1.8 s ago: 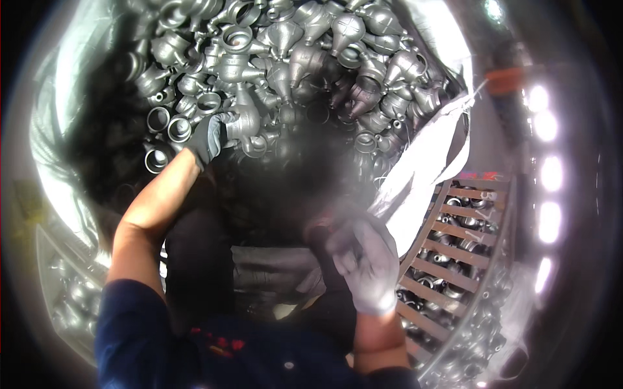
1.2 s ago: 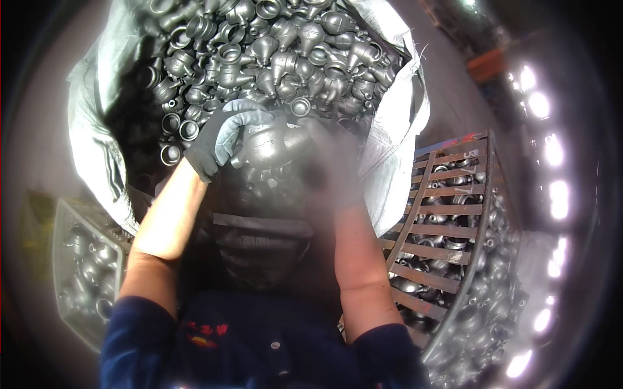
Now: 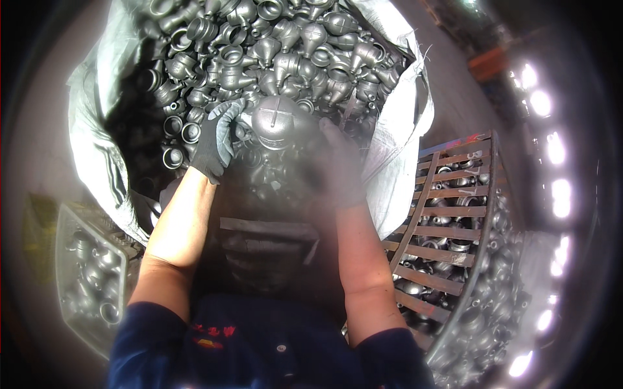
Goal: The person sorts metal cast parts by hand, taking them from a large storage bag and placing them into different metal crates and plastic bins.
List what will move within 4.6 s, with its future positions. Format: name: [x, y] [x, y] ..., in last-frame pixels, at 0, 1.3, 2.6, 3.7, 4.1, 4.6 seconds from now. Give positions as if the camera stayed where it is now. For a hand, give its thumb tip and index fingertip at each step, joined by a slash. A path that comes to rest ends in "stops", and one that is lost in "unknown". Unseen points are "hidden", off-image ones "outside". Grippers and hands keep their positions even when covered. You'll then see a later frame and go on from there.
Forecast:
silver teardrop-shaped metal casting: [278, 123] [283, 128] [267, 112] [274, 114] [283, 130] [278, 125]
flat pointed metal file: [348, 113] [351, 116] [327, 121] [339, 114] [338, 118] [363, 124]
left hand: [238, 104]/[247, 103] [247, 106]/[251, 111] [241, 102]/[267, 95] [242, 103]/[260, 100] [273, 152]/[278, 127] [271, 145]/[274, 131]
right hand: [322, 125]/[316, 127] [320, 131]/[324, 135] [299, 147]/[293, 155] [308, 128]/[310, 118] [312, 129]/[313, 123] [335, 121]/[316, 121]

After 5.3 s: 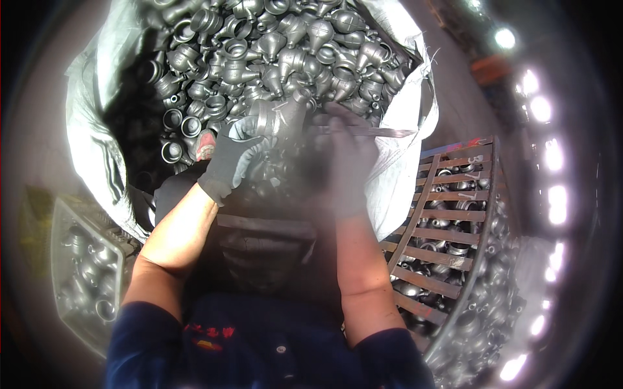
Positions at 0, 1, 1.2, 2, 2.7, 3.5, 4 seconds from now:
silver teardrop-shaped metal casting: [278, 118] [188, 143] [148, 170] [71, 241] hidden hidden hidden
silver teardrop-shaped metal casting: hidden hidden hidden hidden [214, 116] [258, 112] [301, 129]
flat pointed metal file: [370, 132] [349, 125] [325, 137] [313, 143] [323, 128] [334, 112] [378, 123]
left hand: [270, 139]/[273, 124] [200, 181]/[195, 159] [154, 213]/[150, 190] [66, 232]/[63, 222] [221, 124]/[217, 109] [245, 99]/[253, 96] [255, 102]/[265, 96]
right hand: [332, 122]/[326, 111] [327, 125]/[313, 118] [328, 127]/[313, 117] [317, 137]/[302, 128] [326, 151]/[311, 141] [310, 130]/[308, 122] [334, 130]/[333, 126]

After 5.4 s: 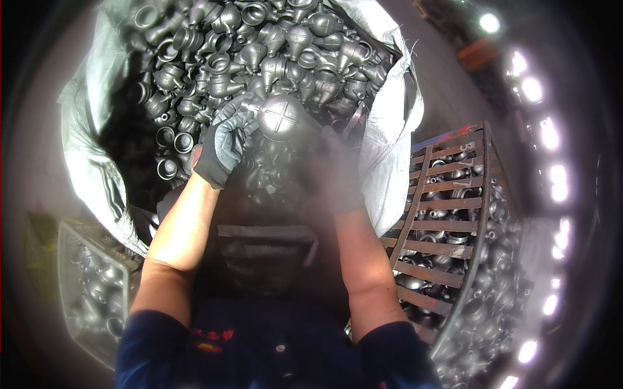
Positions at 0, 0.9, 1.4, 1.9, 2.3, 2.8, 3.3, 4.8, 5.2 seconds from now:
silver teardrop-shaped metal casting: [282, 118] [298, 135] [271, 120] [276, 118] [274, 118] [268, 116] [285, 132] stops
flat pointed metal file: [351, 124] [365, 114] [358, 123] [355, 129] [349, 132] [343, 132] [354, 110] [359, 124] [358, 124]
left hand: [247, 115]/[251, 97] [261, 131]/[274, 123] [240, 126]/[252, 119] [243, 126]/[248, 116] [242, 125]/[249, 113] [238, 125]/[250, 115] [244, 123]/[258, 119] [245, 116]/[253, 120] [243, 114]/[251, 114]
right hand: [329, 134]/[320, 134] [342, 114]/[335, 117] [353, 112]/[335, 110] [316, 114]/[317, 100] [311, 120]/[309, 108] [312, 124]/[303, 114] [331, 114]/[323, 112] [327, 128]/[324, 133] [327, 129]/[322, 133]

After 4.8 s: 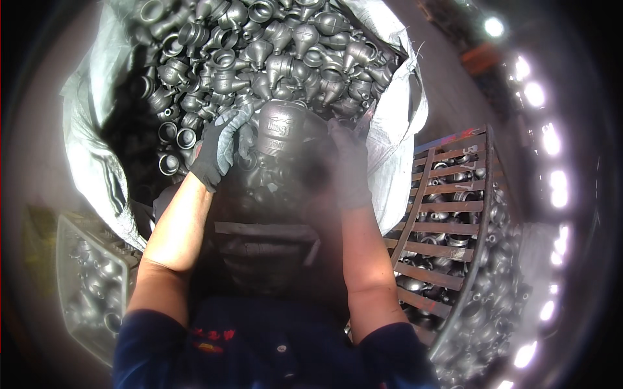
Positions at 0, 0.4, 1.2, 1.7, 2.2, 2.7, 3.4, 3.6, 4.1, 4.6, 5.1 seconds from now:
silver teardrop-shaped metal casting: [287, 130] [286, 132] [292, 136] [296, 147] [282, 130] [278, 137] [279, 121] [286, 124] [269, 139] [266, 127] [259, 128]
flat pointed metal file: [363, 124] [362, 124] [366, 126] [360, 123] [371, 135] [352, 150] [336, 119] [341, 120] [352, 119] [357, 137] [329, 163]
left hand: [249, 113]/[257, 117] [247, 111]/[255, 111] [258, 124]/[264, 127] [289, 172]/[299, 123] [280, 159]/[277, 113] [279, 162]/[277, 115] [282, 155]/[271, 103] [268, 131]/[276, 106] [253, 111]/[291, 114] [249, 108]/[279, 105] [246, 115]/[274, 116]
right hand: [331, 127]/[328, 131] [332, 127]/[327, 131] [332, 123]/[331, 123] [325, 126]/[322, 126] [356, 120]/[331, 128] [305, 146]/[300, 131] [307, 137]/[303, 137] [301, 143]/[303, 141] [323, 125]/[308, 129] [339, 124]/[312, 137] [277, 147]/[273, 127]

